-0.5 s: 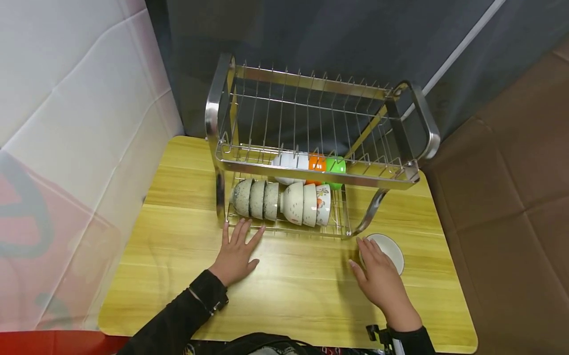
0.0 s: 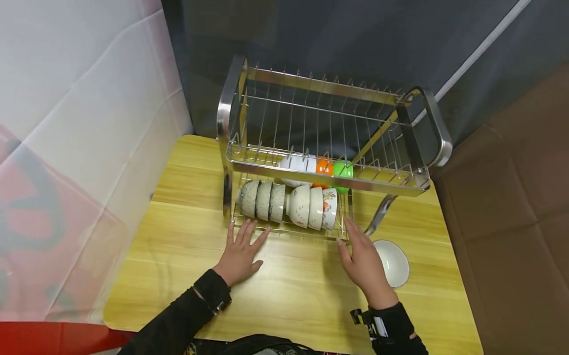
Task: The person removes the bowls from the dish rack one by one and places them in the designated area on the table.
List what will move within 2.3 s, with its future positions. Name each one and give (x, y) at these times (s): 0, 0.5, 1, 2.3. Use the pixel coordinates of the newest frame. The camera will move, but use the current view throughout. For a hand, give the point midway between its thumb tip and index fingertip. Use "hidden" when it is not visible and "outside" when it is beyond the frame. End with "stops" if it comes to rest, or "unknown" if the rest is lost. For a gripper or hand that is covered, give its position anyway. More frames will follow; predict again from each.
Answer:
white bowl with orange floral pattern: (330, 208) (330, 207) (329, 208) (349, 211)
right hand: (349, 230) (335, 215) (332, 220) (364, 217)

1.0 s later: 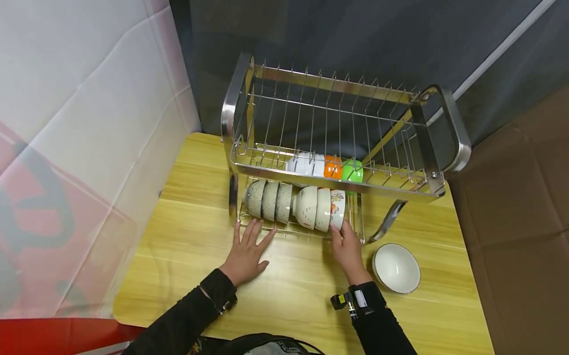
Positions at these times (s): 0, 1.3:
white bowl with orange floral pattern: (337, 210) (357, 213)
right hand: (340, 222) (374, 220)

